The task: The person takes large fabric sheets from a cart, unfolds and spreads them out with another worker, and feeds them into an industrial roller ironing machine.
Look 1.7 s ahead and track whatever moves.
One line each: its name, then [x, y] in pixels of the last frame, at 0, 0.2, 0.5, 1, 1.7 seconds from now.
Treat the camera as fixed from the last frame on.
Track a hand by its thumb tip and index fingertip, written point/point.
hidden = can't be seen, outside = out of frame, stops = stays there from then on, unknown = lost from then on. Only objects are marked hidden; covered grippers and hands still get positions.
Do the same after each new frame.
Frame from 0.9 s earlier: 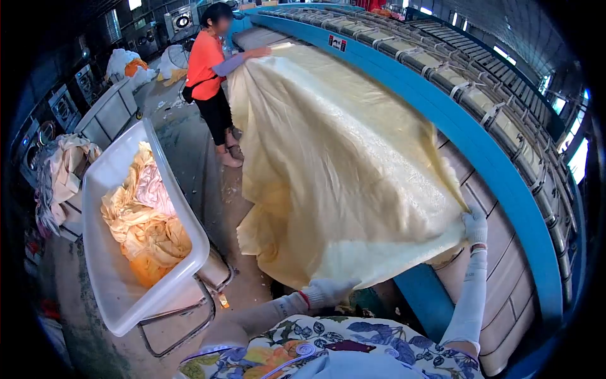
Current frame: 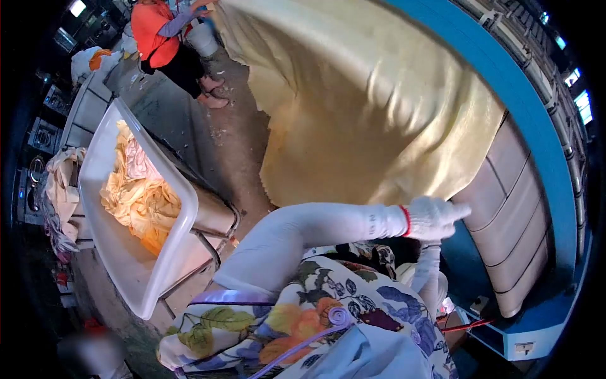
large pale yellow fabric sheet: [365, 109] [383, 135] [391, 136] stops
left hand: [449, 224]/[463, 211] [373, 205]/[379, 191] [205, 181]/[188, 177] [191, 205]/[179, 207] [158, 202]/[151, 216]
right hand: [426, 221]/[430, 207] [500, 229]/[500, 223] [537, 204]/[541, 197] [449, 114]/[460, 102] [153, 207]/[151, 203]

